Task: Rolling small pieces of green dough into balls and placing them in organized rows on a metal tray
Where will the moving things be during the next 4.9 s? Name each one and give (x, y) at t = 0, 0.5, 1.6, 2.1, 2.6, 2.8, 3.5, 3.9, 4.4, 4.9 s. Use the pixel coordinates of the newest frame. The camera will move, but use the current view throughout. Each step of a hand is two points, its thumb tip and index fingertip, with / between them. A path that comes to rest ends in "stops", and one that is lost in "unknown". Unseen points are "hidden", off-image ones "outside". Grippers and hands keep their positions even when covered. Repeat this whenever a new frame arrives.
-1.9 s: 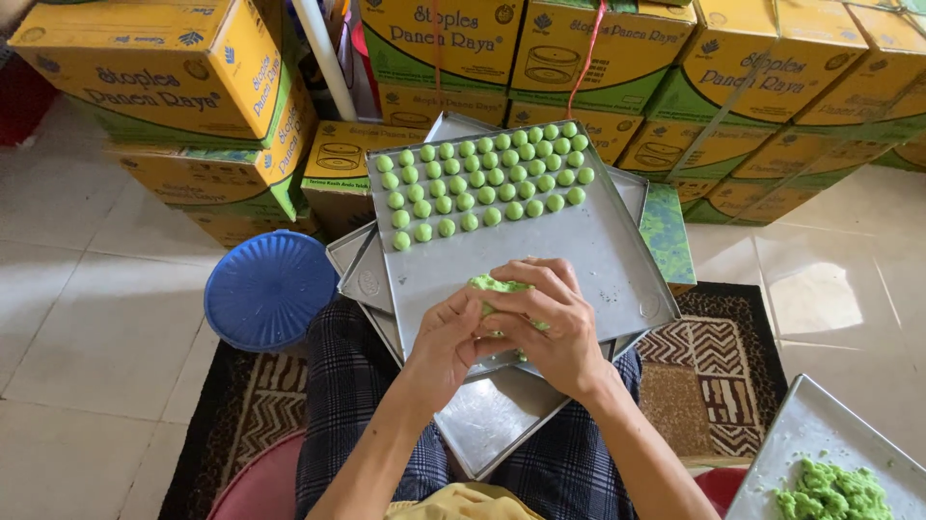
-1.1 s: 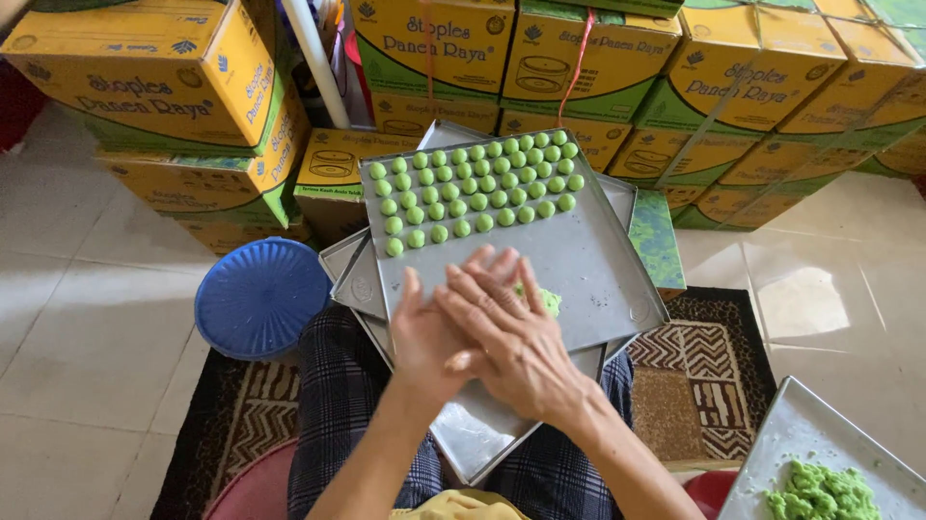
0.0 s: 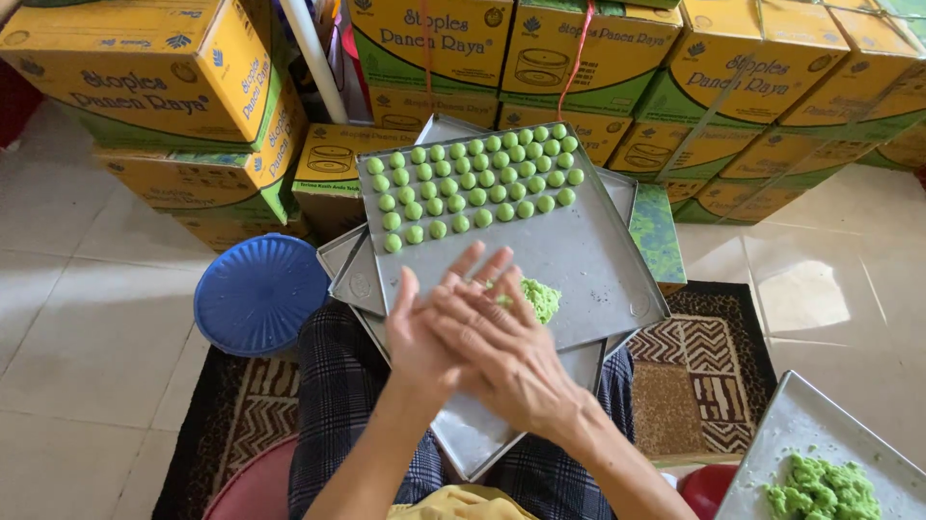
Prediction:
small green dough ball: hidden hidden (477, 322) (478, 319) (484, 313) (484, 312) (483, 309) (483, 307) (572, 195) (601, 186)
left hand: (405, 269)/(479, 244) (385, 259)/(451, 231) (448, 295)/(489, 277) (460, 300)/(498, 318) (442, 286)/(502, 298) (410, 272)/(472, 250) (398, 269)/(458, 244) (447, 290)/(492, 277) (465, 304)/(486, 284) (478, 319)/(493, 303)
right hand: (449, 364)/(432, 316) (470, 407)/(431, 364) (458, 346)/(466, 303) (451, 355)/(464, 294) (463, 334)/(471, 296) (446, 383)/(419, 335) (481, 381)/(441, 344) (465, 330)/(472, 284) (564, 201)/(579, 180) (606, 200)/(607, 163)

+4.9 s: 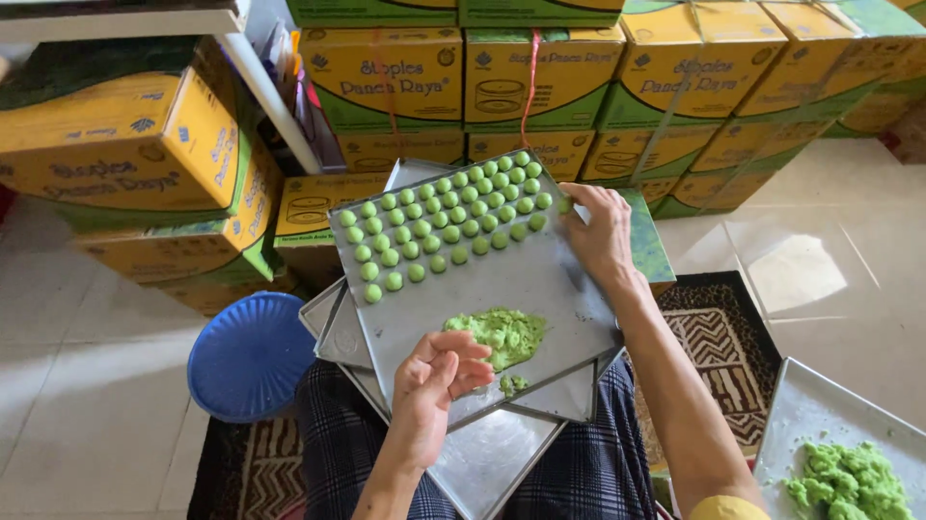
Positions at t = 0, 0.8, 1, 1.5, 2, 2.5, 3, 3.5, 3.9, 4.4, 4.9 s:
crumbly lump of green dough: (496, 337) (496, 337) (496, 337) (496, 337) (465, 349) (479, 357) (474, 355) (480, 358) (484, 347) (485, 343) (470, 358)
left hand: (456, 356)/(469, 337) (454, 348)/(468, 330) (453, 348)/(464, 330) (415, 345)/(413, 319) (419, 347)/(411, 312) (463, 361)/(457, 328) (448, 368)/(460, 333) (468, 377)/(468, 362) (469, 377)/(473, 364) (469, 361)/(465, 332) (456, 319)/(454, 311)
right hand: (569, 218)/(564, 183) (582, 222)/(566, 182) (582, 220)/(564, 183) (490, 299)/(470, 282) (440, 379)/(448, 324) (476, 374)/(451, 332) (477, 379)/(471, 333) (481, 383)/(481, 341) (480, 361)/(474, 345) (508, 332)/(506, 309) (469, 348)/(460, 308)

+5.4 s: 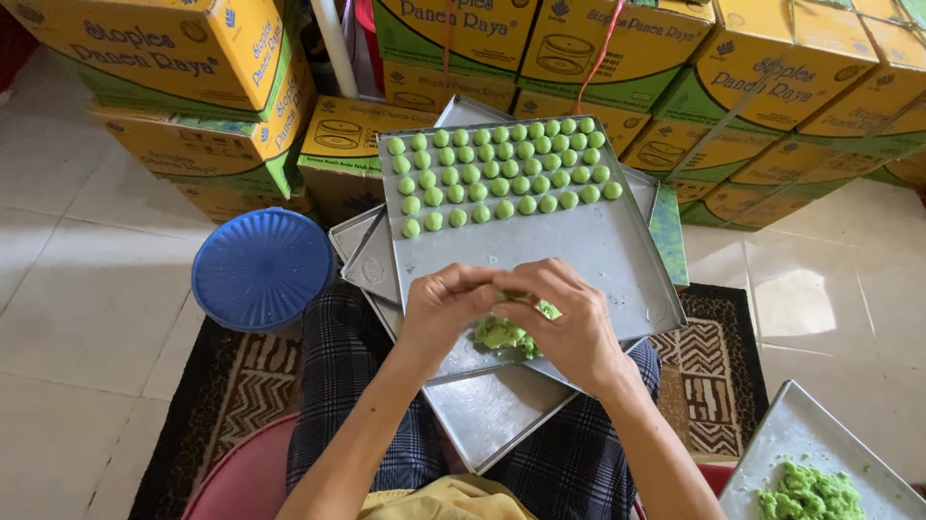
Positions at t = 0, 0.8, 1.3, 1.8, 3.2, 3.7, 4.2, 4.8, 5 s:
small green dough ball: (509, 292) (485, 285) (479, 294) (492, 272) (487, 257) (481, 283) (493, 294) stops
left hand: (495, 293)/(498, 275) (478, 287)/(483, 279) (476, 290)/(484, 277) (465, 279)/(488, 250) (442, 283)/(448, 258) (470, 275)/(481, 259) (484, 290)/(505, 276) (482, 291)/(502, 283) (489, 294)/(503, 285)
right hand: (495, 307)/(491, 286) (532, 299)/(530, 293) (528, 304)/(523, 282) (496, 288)/(496, 261) (479, 264)/(483, 251) (478, 312)/(482, 252) (494, 303)/(492, 281) (485, 315)/(489, 265) (496, 302)/(492, 289)

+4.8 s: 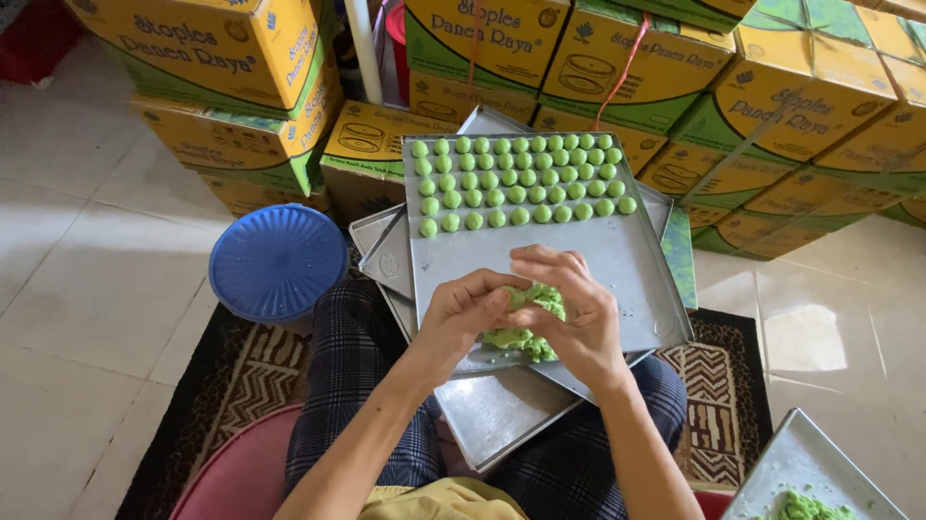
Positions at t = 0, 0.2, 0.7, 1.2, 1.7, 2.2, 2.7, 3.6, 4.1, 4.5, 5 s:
small green dough ball: (515, 298) (509, 297) (495, 295) (492, 283) hidden hidden hidden (466, 319) (493, 288) (487, 289) (481, 288)
left hand: (501, 291)/(521, 285) (507, 294)/(521, 287) (489, 287)/(501, 281) (473, 268)/(496, 239) (430, 228)/(514, 209) (414, 219)/(489, 194) (441, 235)/(525, 222) (415, 227)/(479, 206) (474, 271)/(508, 259) (464, 258)/(499, 279) (454, 267)/(487, 289)
right hand: (504, 313)/(511, 265) (515, 302)/(512, 289) (536, 316)/(532, 312) (485, 319)/(492, 249) (480, 345)/(474, 262) (504, 377)/(460, 307) (453, 358)/(431, 301) (518, 367)/(466, 327) (472, 306)/(493, 268) (465, 308)/(476, 271) (465, 309)/(474, 272)

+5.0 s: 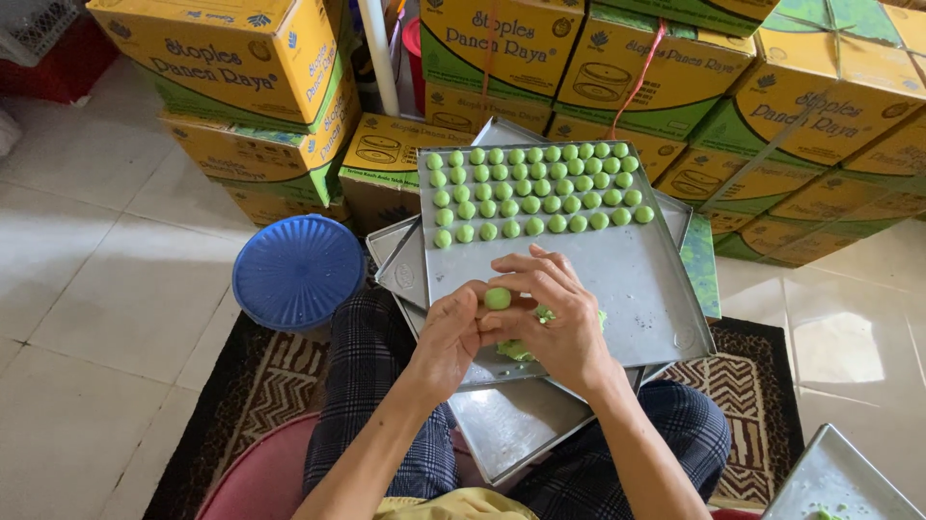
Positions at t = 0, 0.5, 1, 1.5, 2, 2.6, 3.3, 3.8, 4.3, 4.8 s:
small green dough ball: (496, 298) (497, 291) (452, 250) (442, 257) (448, 263) stops
crumbly lump of green dough: (538, 331) (538, 331) (538, 331) (538, 331) (538, 331) (546, 342) (544, 348) (557, 338) (550, 346) (550, 346)
left hand: (468, 278)/(501, 299) (458, 274)/(502, 296) (494, 337)/(509, 330) (494, 342)/(508, 333) (494, 338)/(507, 330) (492, 332)/(505, 331) (520, 347)/(519, 330) (520, 348)/(528, 334) (552, 321)/(550, 299) (544, 323)/(543, 281)
right hand: (479, 319)/(488, 282) (478, 312)/(489, 276) (454, 265)/(442, 243) (455, 271)/(434, 255) (460, 248)/(425, 242) (527, 359)/(517, 318) (527, 349)/(525, 333) (565, 325)/(555, 305) (544, 320)/(548, 302) (558, 313)/(555, 293)

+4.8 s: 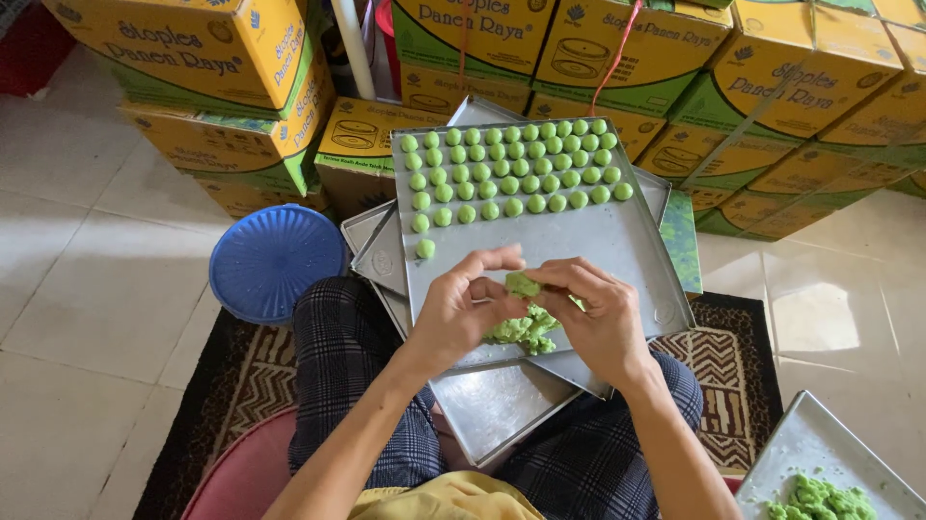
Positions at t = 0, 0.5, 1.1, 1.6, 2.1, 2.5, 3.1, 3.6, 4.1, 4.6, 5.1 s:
small green dough ball: (521, 285) (524, 290) (503, 289) (510, 292) (517, 291) (513, 295) (508, 300) (503, 305) (508, 293) (491, 282) hidden
crumbly lump of green dough: (524, 326) (524, 326) (524, 326) (536, 309) (544, 304) (542, 307) (539, 323) (534, 307) (519, 329) stops
left hand: (522, 303)/(519, 261) (510, 289)/(517, 275) (497, 282)/(505, 273) (506, 298)/(515, 278) (510, 289)/(527, 269) (515, 295)/(531, 275) (518, 307)/(528, 300) (499, 292)/(511, 288) (488, 273)/(522, 266) (424, 233)/(513, 217) (423, 225)/(503, 206)
right hand: (535, 291)/(531, 272) (522, 298)/(520, 267) (537, 294)/(550, 267) (543, 295)/(546, 275) (512, 315)/(532, 268) (510, 320)/(521, 277) (530, 309)/(523, 303) (542, 303)/(537, 291) (498, 309)/(504, 273) (488, 324)/(480, 284) (496, 390)/(449, 323)

